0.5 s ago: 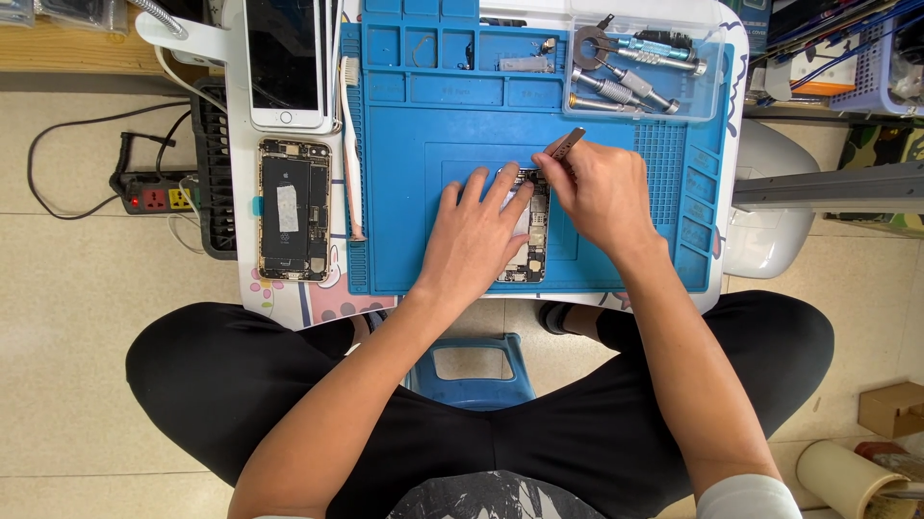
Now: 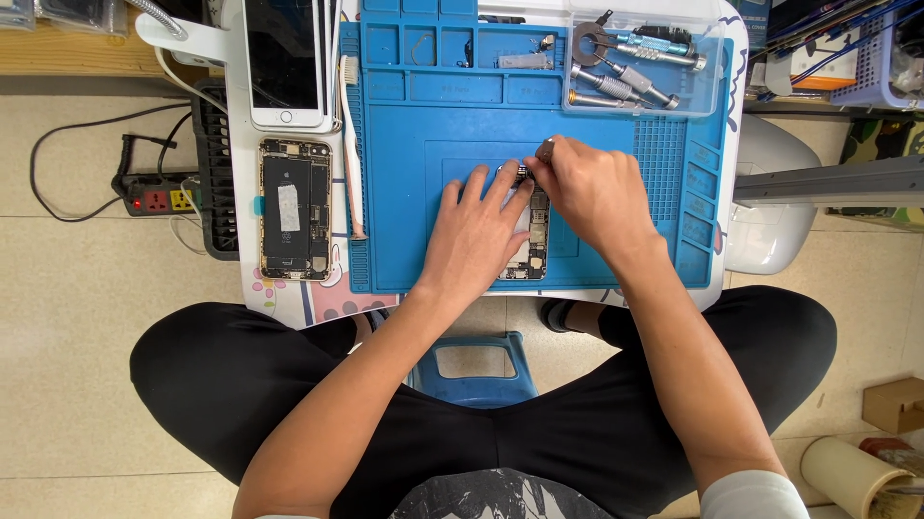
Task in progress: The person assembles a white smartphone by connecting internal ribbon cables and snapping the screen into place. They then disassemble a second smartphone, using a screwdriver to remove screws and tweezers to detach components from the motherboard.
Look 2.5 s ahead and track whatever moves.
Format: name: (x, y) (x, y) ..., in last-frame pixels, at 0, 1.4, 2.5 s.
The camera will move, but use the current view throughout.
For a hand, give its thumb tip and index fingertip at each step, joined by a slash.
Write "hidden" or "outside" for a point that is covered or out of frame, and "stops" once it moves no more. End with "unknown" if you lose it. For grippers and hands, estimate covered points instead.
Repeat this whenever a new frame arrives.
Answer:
metal tweezers: (543, 153) (568, 162) (600, 162)
right hand: (538, 160)/(550, 166) (544, 160)/(552, 166) (567, 156)/(569, 159)

